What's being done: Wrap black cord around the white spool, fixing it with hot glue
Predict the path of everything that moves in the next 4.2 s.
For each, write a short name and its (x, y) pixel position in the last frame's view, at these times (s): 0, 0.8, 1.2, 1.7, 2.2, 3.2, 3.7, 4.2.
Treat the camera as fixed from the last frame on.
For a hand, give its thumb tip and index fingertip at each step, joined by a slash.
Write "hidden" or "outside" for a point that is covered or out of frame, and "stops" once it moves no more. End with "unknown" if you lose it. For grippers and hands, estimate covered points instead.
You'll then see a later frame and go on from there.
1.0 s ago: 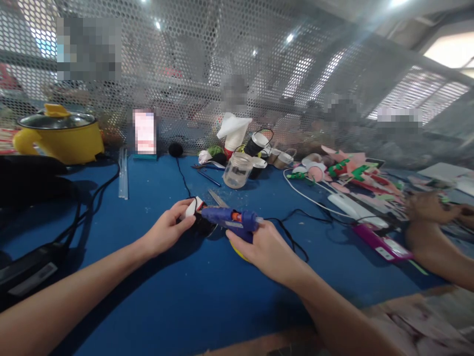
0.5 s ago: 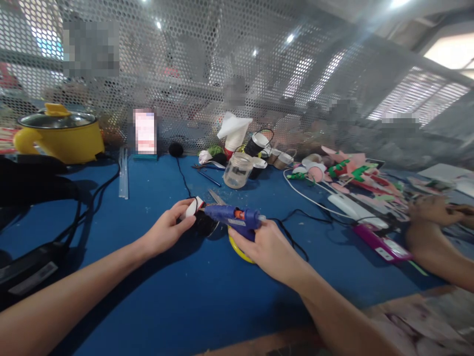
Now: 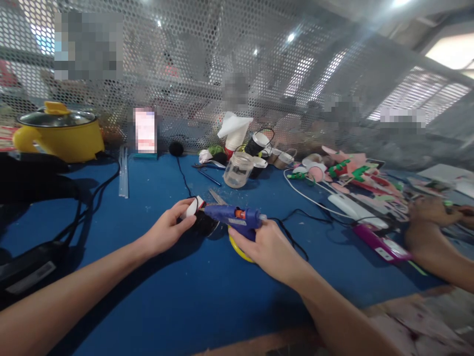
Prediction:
left hand: (199, 215)/(204, 210) (199, 216)/(205, 211) (200, 217)/(205, 214) (192, 218)/(199, 211) stops

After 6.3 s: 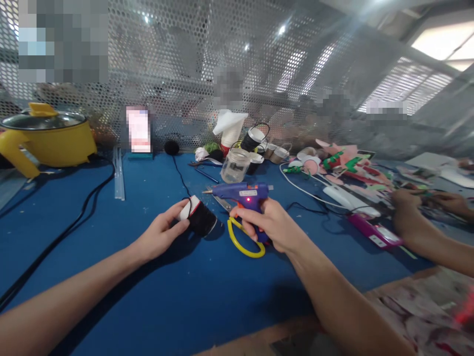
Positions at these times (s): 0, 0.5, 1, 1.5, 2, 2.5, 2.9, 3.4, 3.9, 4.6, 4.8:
white spool wrapped in black cord: (199, 217) (198, 218) (196, 219) (205, 233) stops
blue hot glue gun: (245, 194) (253, 148) (252, 150) stops
black cord: (187, 192) (187, 192) (187, 192) (190, 199) (191, 206) (209, 194) (212, 197) (210, 201) stops
left hand: (191, 220)/(196, 205) (189, 220)/(195, 207) (187, 221)/(195, 210) (194, 236)/(205, 226) (196, 238)/(207, 229) (196, 231)/(205, 212) (198, 233)/(209, 215) (199, 236)/(210, 216) stops
right hand: (237, 209)/(238, 215) (248, 151)/(247, 157) unknown

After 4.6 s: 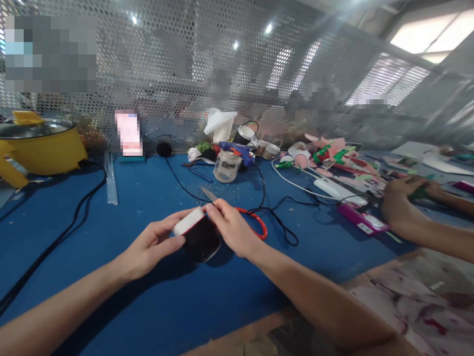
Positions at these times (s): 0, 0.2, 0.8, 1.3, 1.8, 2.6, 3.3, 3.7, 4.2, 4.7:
white spool wrapped in black cord: (199, 235) (199, 235) (198, 232) (191, 233) (190, 233) (192, 236) (190, 234) (190, 233) (186, 225) (186, 224)
blue hot glue gun: (240, 150) (240, 150) (240, 150) (240, 150) (240, 150) (240, 150) (237, 152) (243, 131) (231, 197) (226, 214)
black cord: (202, 202) (200, 204) (200, 201) (190, 208) (189, 208) (184, 211) (171, 201) stops
left hand: (188, 236)/(202, 213) (189, 238)/(202, 216) (193, 240)/(198, 228) (193, 236)/(189, 241) (194, 236)/(189, 241) (191, 234)/(184, 242) (186, 234)/(184, 238) (185, 233)/(184, 236) (183, 227)/(184, 228) (183, 225)/(185, 225)
right hand: (206, 205)/(209, 216) (204, 206)/(208, 219) (205, 205)/(207, 215) (192, 219)/(196, 224) (192, 219)/(198, 226) (194, 216)/(199, 216) (232, 154)/(237, 160) (235, 148)/(239, 152) (221, 214)/(225, 223) (219, 228)/(231, 241)

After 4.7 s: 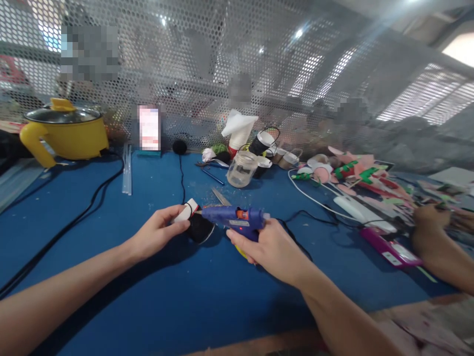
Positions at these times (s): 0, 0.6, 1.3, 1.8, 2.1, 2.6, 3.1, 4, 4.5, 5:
blue hot glue gun: (238, 218) (237, 221) (239, 218) (241, 218) (242, 217) (243, 213) (239, 219) (243, 207) stops
left hand: (193, 222)/(195, 223) (192, 221)/(194, 222) (192, 222)/(190, 226) (192, 223)/(187, 228) (191, 224)/(185, 230) (190, 223)/(184, 229) (190, 224)/(182, 230) (189, 225)/(197, 220) (189, 226)/(196, 224) (190, 225)/(197, 224)
right hand: (230, 232)/(241, 246) (228, 233)/(233, 243) (230, 233)/(244, 248) (231, 233)/(244, 248) (232, 231)/(250, 251) (233, 229)/(255, 251) (230, 234)/(244, 249) (234, 224)/(245, 240) (234, 223)/(245, 239) (235, 226)/(247, 243)

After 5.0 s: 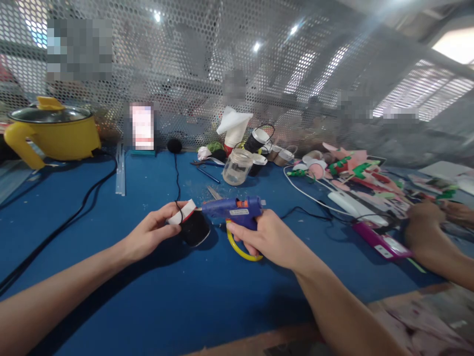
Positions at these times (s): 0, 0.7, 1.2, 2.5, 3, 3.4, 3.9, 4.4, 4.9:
blue hot glue gun: (238, 208) (234, 220) (239, 207) (238, 205) (239, 206) (243, 204) (252, 168) (250, 153) (252, 154)
left hand: (184, 226)/(192, 225) (184, 225)/(188, 227) (184, 227)/(192, 225) (183, 227)/(191, 225) (182, 229)/(192, 223) (182, 227)/(190, 226) (181, 227)/(181, 231) (182, 227)/(183, 231) (182, 229)/(187, 231)
right hand: (229, 225)/(241, 242) (224, 237)/(239, 251) (229, 223)/(241, 239) (230, 223)/(241, 238) (230, 224)/(241, 238) (232, 222)/(238, 237) (244, 173)/(247, 181) (243, 144)/(246, 155) (217, 166)/(221, 176)

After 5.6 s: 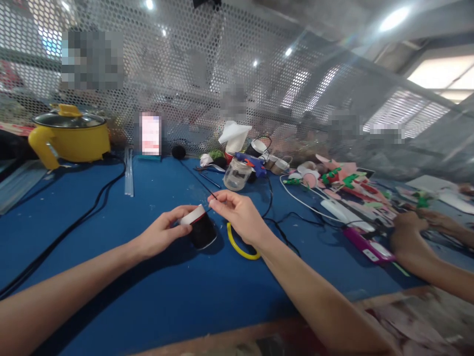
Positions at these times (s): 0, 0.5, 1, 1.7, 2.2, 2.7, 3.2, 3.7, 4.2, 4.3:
black cord: (211, 193) (214, 196) (214, 195) (212, 202) (210, 202) (207, 205) (203, 204) (203, 206) stops
left hand: (194, 227)/(204, 214) (197, 227)/(207, 212) (194, 226)/(200, 219) (198, 231)/(206, 224) (199, 230)/(200, 234) (206, 232)/(201, 233) (202, 233)/(200, 234) (203, 233)/(198, 235) (202, 227)/(196, 234) (201, 228)/(195, 235)
right hand: (210, 201)/(211, 204) (217, 204)/(215, 208) (218, 203)/(217, 208) (213, 206)/(214, 212) (213, 206)/(213, 216) (210, 211)/(211, 217) (209, 213)/(208, 217) (208, 214)/(207, 217) stops

